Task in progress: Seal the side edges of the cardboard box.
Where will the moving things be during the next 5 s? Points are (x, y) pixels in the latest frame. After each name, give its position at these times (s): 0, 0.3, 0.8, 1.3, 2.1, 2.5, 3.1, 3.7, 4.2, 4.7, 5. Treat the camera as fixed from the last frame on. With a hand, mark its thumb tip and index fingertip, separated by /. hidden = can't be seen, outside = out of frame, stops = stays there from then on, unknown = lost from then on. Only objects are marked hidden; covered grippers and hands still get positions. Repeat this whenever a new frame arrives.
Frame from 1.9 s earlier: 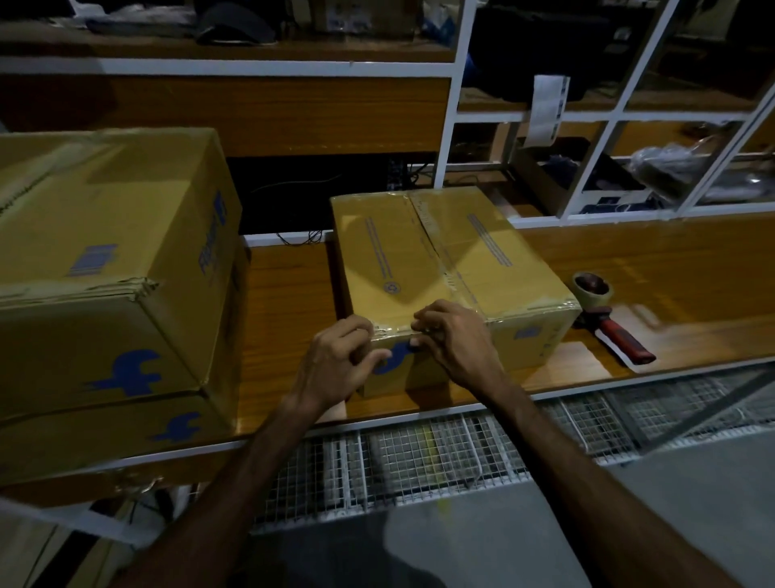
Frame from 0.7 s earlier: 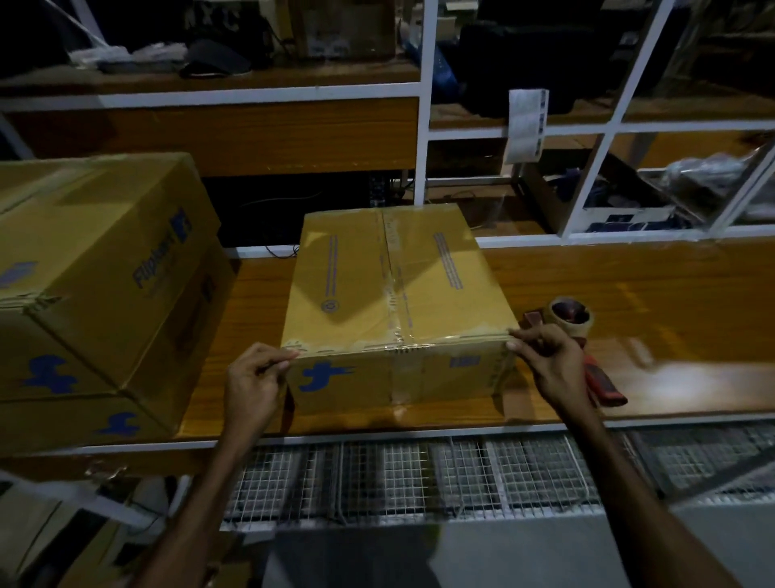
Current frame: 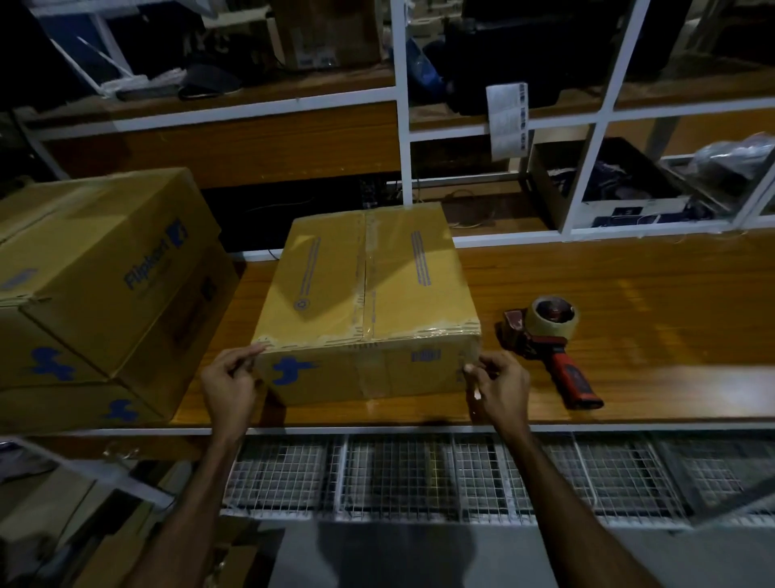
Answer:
brown cardboard Flipkart box: (367, 297) (367, 298) (365, 296) (365, 297) (365, 297) (365, 297) (365, 297) (365, 297) (368, 292) (365, 330) (347, 369)
left hand: (246, 366)/(262, 346) (258, 369)/(260, 347) (310, 358)/(308, 340) (368, 365)/(359, 324) (375, 359)/(375, 326) (400, 299)/(375, 271) (400, 219)/(376, 206) (343, 230)/(324, 221) (288, 324)/(264, 308) (267, 390)/(253, 404) (251, 425)/(219, 447)
right hand: (468, 369)/(473, 359) (484, 377)/(482, 367) (458, 310)/(468, 290) (450, 312)/(457, 295) (452, 315)/(458, 298) (449, 313)/(447, 294) (457, 315)/(444, 291) (457, 313)/(443, 293) (455, 322)/(466, 318) (478, 356)/(480, 369) (466, 408)/(484, 416)

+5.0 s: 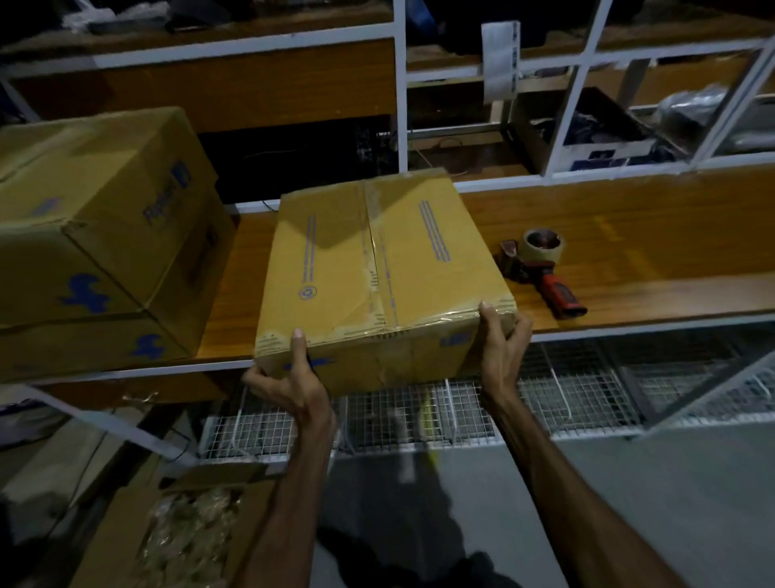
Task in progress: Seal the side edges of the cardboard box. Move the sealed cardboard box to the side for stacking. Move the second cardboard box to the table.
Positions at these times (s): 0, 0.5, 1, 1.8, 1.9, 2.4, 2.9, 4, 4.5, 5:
brown cardboard Flipkart box: (380, 279) (475, 236) (699, 217) (694, 229) (686, 223) (676, 216) (677, 208) stops
brown cardboard Flipkart box: (91, 209) (91, 209) hidden hidden hidden hidden hidden (57, 207) (76, 211) (97, 215)
left hand: (296, 334)/(267, 356) (360, 310)/(325, 324) (648, 234)/(578, 240) (756, 240)/(702, 253) (757, 232)/(695, 244) (724, 257)/(689, 256) (528, 359)/(525, 350) (59, 245)/(28, 275) unknown
right hand: (486, 303)/(497, 314) (633, 314)/(636, 318) outside outside outside outside (631, 315)/(618, 321) (170, 128)/(177, 136) unknown

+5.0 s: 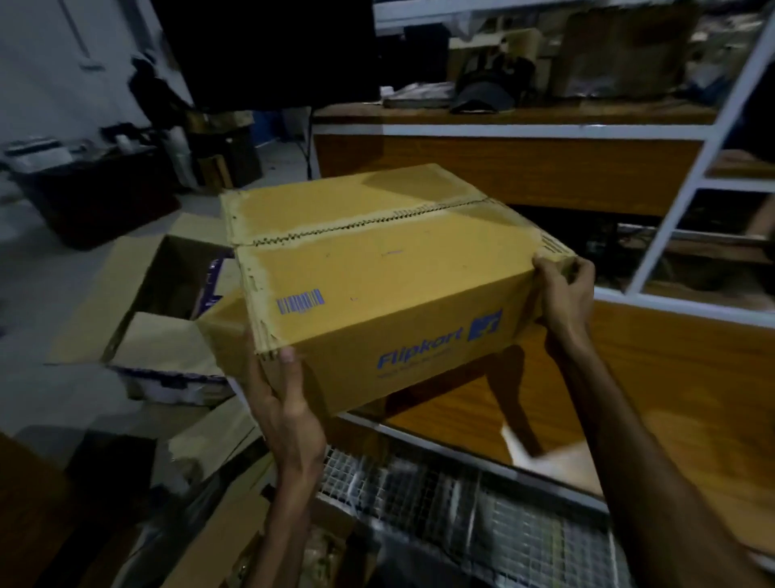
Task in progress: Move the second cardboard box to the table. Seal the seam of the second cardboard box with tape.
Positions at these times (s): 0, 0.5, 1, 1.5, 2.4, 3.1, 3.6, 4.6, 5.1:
brown cardboard Flipkart box: (387, 276) (614, 352) (636, 393) (641, 373) (641, 373) (631, 378) (724, 397) (707, 396) (707, 396)
red-handled tape dispenser: outside outside outside outside outside outside (732, 301) (756, 286) (727, 271)
left hand: (284, 344)/(252, 322) (465, 363)/(451, 335) (509, 387)/(491, 366) (741, 412)/(723, 394) (762, 396)/(743, 367) (551, 328)/(523, 304) (635, 330)/(600, 315) (694, 319)/(704, 317) (654, 306)/(655, 313)
right hand: (538, 250)/(560, 253) outside outside outside outside outside (736, 335)/(745, 318) (753, 327)/(764, 305) (721, 313)/(731, 298)

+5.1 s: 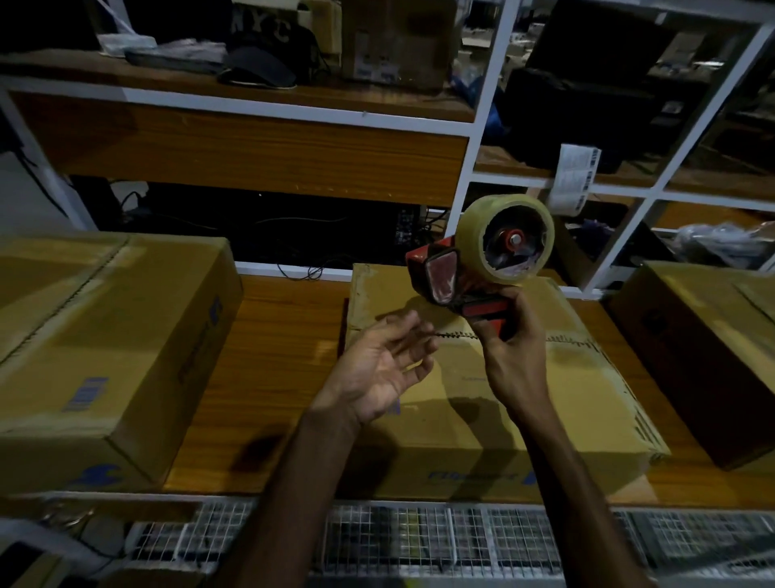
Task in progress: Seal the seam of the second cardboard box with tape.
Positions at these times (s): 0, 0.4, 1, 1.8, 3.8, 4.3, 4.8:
red-handled tape dispenser: (484, 267) (436, 268) (434, 258) (452, 269) hidden hidden (629, 318)
left hand: (417, 318)/(420, 324) (363, 323)/(363, 323) (307, 319)/(310, 324) (340, 337)/(344, 344) unknown
right hand: (475, 314)/(480, 299) (436, 314)/(439, 291) (443, 293)/(438, 270) (470, 304)/(463, 282) unknown

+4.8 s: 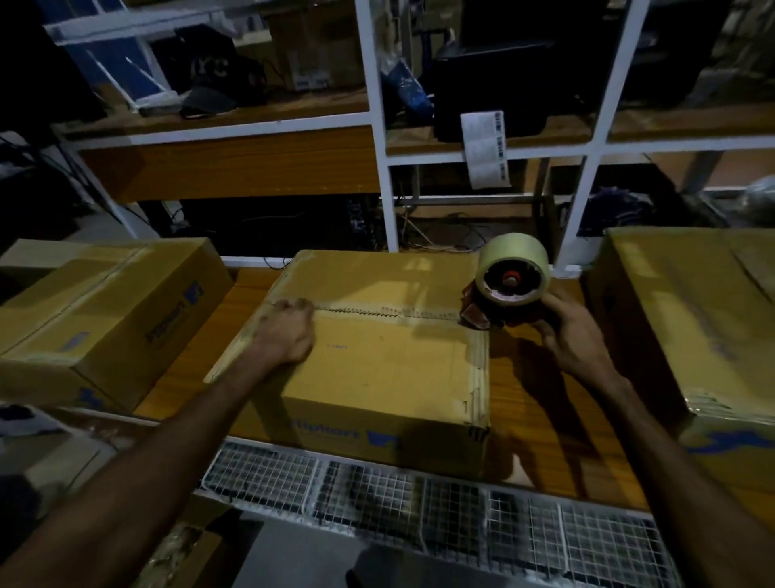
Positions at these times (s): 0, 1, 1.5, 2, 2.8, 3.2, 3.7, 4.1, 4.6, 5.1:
brown cardboard Flipkart box: (363, 349) (338, 337) (334, 327) (326, 325) stops
red-handled tape dispenser: (509, 289) (485, 294) (511, 316) (485, 343) (464, 332) (511, 327) (508, 345) (504, 348) (506, 355) (506, 355)
left hand: (314, 320)/(308, 310) (452, 356)/(430, 312) (425, 356)/(413, 307) (417, 356)/(406, 308) (416, 356)/(407, 307) (413, 359)/(403, 311) (415, 360)/(411, 308) (415, 364)/(415, 309) (415, 354)/(415, 313) (409, 366)/(416, 318)
right hand: (537, 323)/(526, 298) (507, 339)/(496, 313) (537, 360)/(535, 331) (517, 375)/(505, 341) (484, 366)/(483, 339) (525, 360)/(528, 342) (510, 373)/(517, 354) (502, 376)/(511, 350) (412, 336)/(430, 317) (414, 332)/(435, 336)

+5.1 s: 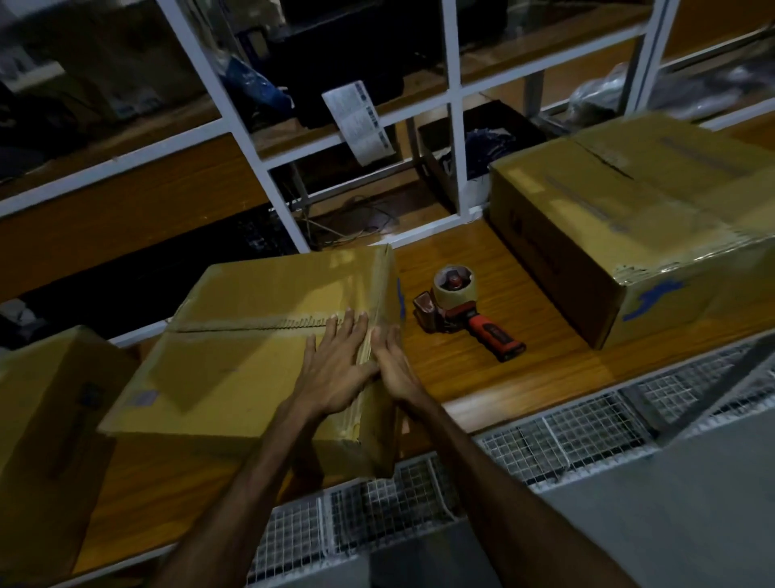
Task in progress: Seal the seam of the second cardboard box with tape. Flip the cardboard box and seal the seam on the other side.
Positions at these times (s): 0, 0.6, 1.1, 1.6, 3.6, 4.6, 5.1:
brown cardboard Flipkart box: (266, 358) (259, 364) (270, 365) (282, 373) (232, 383) (231, 370) (235, 367)
left hand: (380, 358)/(364, 309) (263, 340)/(258, 318) (193, 324)/(176, 331) (176, 349)/(169, 382) (288, 460)/(285, 404) (237, 446)/(252, 395) (364, 375)/(360, 349)
right hand: (370, 322)/(387, 319) (360, 331)/(371, 310) (323, 332)/(371, 302) (118, 370)/(175, 346) (355, 305)/(369, 307) (393, 346)/(398, 341) unknown

